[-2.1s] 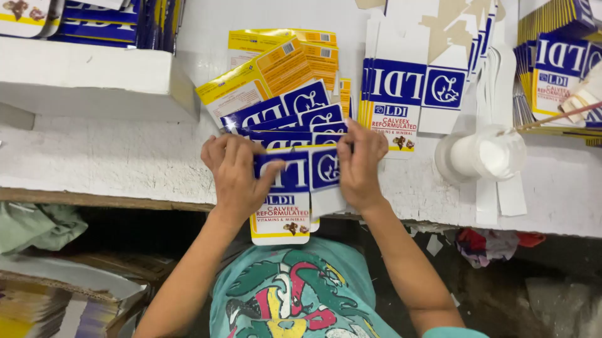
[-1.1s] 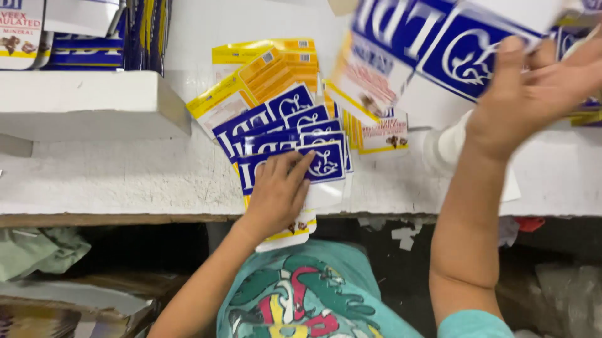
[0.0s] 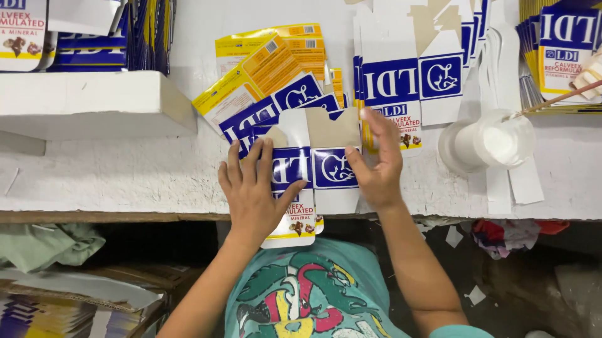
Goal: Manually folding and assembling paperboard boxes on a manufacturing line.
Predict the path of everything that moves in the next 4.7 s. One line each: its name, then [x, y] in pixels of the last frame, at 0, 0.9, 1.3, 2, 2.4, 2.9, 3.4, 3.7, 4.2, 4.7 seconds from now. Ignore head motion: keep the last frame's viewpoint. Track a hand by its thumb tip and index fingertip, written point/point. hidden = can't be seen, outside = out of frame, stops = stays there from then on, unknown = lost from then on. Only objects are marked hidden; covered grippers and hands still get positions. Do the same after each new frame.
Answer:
blue and white LDI carton: [303, 175] [297, 175] [309, 192] [295, 195] [300, 200] [303, 202] hidden hidden hidden hidden
stack of folded LDI cartons: [280, 108] [280, 108] [280, 108] [280, 108] [295, 144] [299, 131] [289, 125] [289, 125] [287, 158] [285, 196]
bunch of yellow-backed cartons: [265, 64] [265, 64] [265, 64] [269, 66] [267, 77] [253, 22] [293, 214] [311, 200] [301, 183] hidden
left hand: [303, 184]/[266, 143] [294, 181]/[259, 147] [290, 177]/[276, 156] [276, 68]/[232, 12] [284, 89]/[261, 69] [256, 15]/outside [272, 228]/[276, 224] [293, 195]/[308, 191] [294, 102]/[255, 63] [292, 205]/[275, 132]
right hand: [349, 149]/[362, 116] [292, 166]/[282, 140] [369, 145]/[394, 113] [327, 149]/[342, 116] [324, 155]/[346, 118] [323, 158]/[349, 115] [342, 141]/[375, 94] [321, 178]/[373, 98] [325, 165]/[372, 118] [313, 184]/[377, 129]

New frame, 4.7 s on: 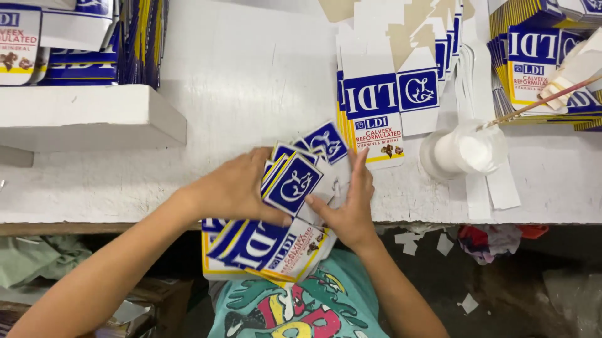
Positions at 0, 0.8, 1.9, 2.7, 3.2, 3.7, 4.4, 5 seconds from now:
stack of folded LDI cartons: [275, 208] [198, 148] [259, 169] [245, 170] [270, 152] [264, 181] hidden [253, 306]
left hand: [285, 218]/[272, 148] [220, 194]/[211, 164] [248, 195]/[224, 154] [268, 184]/[194, 127] [291, 207]/[274, 162] [267, 168]/[239, 151] [277, 284]/[249, 195] [278, 267]/[272, 223]
right hand: [307, 199]/[368, 148] [393, 146]/[389, 95] [436, 190]/[506, 132] [337, 132]/[339, 103] [329, 143]/[349, 115] [349, 179]/[379, 118] [375, 258]/[500, 209] [423, 252]/[490, 183]

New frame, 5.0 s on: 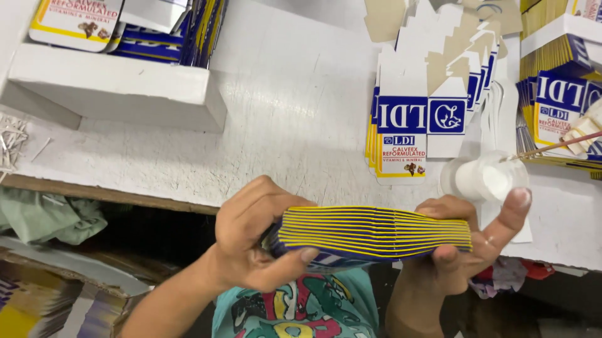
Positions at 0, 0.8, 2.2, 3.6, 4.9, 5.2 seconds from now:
stack of folded LDI cartons: [372, 235] [352, 223] [303, 153] [306, 160] [306, 124] [306, 124]
blue and white LDI carton: [420, 116] [420, 116] [420, 116] [415, 118] [313, 176] [310, 172]
left hand: [310, 251]/[309, 209] [324, 240]/[310, 196] [292, 108]/[283, 86] [315, 189]/[334, 168] [286, 175]/[272, 136] [306, 188]/[277, 143]
right hand: [445, 250]/[506, 194] [414, 247]/[493, 231] [337, 100]/[376, 83] [425, 121]/[500, 85] [344, 166]/[374, 123] [405, 175]/[447, 145]

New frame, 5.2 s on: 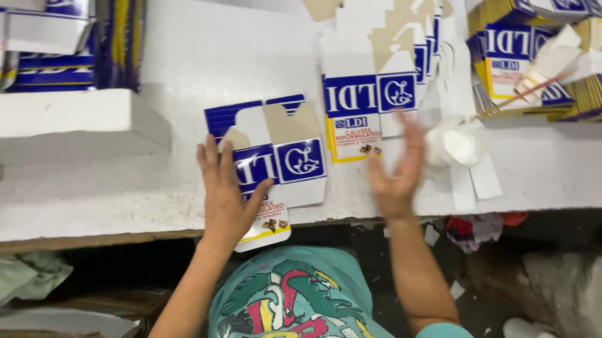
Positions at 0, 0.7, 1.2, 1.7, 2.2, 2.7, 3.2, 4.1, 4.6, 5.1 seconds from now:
blue and white LDI carton: [268, 171] [274, 176] [275, 176] [276, 174] [274, 174] [272, 190] [269, 190] hidden hidden hidden
blue and white LDI carton: [371, 97] [371, 97] [371, 97] [371, 97] [371, 97] [371, 97] [377, 94] [259, 198] [260, 207] [269, 177]
left hand: [273, 184]/[231, 143] [273, 187]/[234, 148] [275, 187]/[237, 151] [276, 188]/[236, 150] [260, 180]/[231, 158] [249, 165]/[231, 153] [288, 185]/[302, 155] [223, 168]/[231, 133] [200, 155]/[235, 162] [277, 183]/[234, 145]
right hand: [372, 154]/[407, 116] [444, 167]/[459, 150] [376, 158]/[375, 132] [325, 151]/[311, 130] [308, 152]/[318, 110] [316, 143]/[322, 112] [379, 99]/[455, 60] [313, 154]/[340, 104] [305, 159]/[296, 136] [310, 153]/[336, 108]

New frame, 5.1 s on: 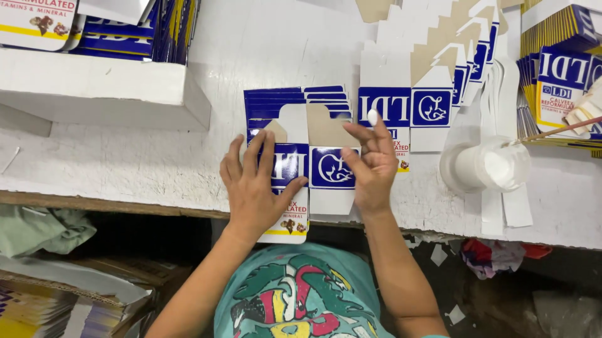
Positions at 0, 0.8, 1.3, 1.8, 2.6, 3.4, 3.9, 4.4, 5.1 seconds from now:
blue and white LDI carton: [301, 171] [298, 171] [310, 190] [292, 181] hidden hidden hidden hidden [288, 136]
blue and white LDI carton: [404, 109] [404, 109] [404, 109] [404, 102] [289, 178] [300, 168] [297, 168] [305, 183] [286, 186]
left hand: [302, 179]/[268, 135] [299, 178]/[263, 140] [296, 168]/[286, 161] [301, 172]/[315, 143] [217, 160]/[252, 129] [299, 178]/[264, 134] [297, 177]/[258, 138] [288, 169]/[268, 151] [293, 173]/[315, 151]
right hand: [339, 153]/[371, 111] [288, 160]/[273, 133] [375, 149]/[395, 121] [391, 103]/[465, 74] [335, 150]/[380, 100] [350, 150]/[369, 111] [300, 159]/[294, 125] [359, 146]/[390, 112] [393, 108]/[469, 83]

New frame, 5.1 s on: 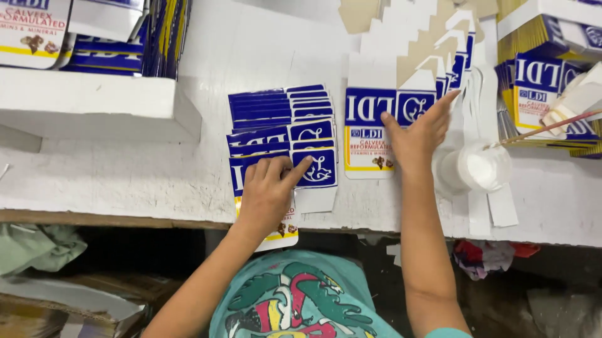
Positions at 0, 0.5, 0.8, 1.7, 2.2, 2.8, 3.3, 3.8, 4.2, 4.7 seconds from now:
blue and white LDI carton: [282, 192] [289, 146] [289, 146] [289, 146] [289, 146] [289, 146] [289, 146] [289, 146] hidden hidden
blue and white LDI carton: [389, 111] [433, 79] [280, 184] [294, 172] [293, 171] [302, 187] [289, 193] [288, 187] hidden hidden
blue and white LDI carton: hidden hidden [393, 103] [393, 103] [393, 103] [393, 103] [393, 103] [417, 92] [285, 182] [282, 189]
left hand: [289, 180]/[309, 158] [307, 186]/[309, 155] [193, 163]/[250, 127] [292, 181]/[260, 144] [292, 179]/[257, 142] [281, 168]/[263, 155] [288, 172]/[262, 135] [309, 184]/[317, 157] [222, 168]/[260, 139] [243, 154]/[267, 160]
right hand: [386, 113]/[458, 89] [476, 102]/[569, 97] [330, 158]/[374, 101] [338, 152]/[364, 109] [312, 158]/[306, 130] [365, 147]/[386, 117] [329, 139]/[359, 105] [466, 100]/[535, 88] [332, 157]/[370, 106] [328, 176]/[337, 117]

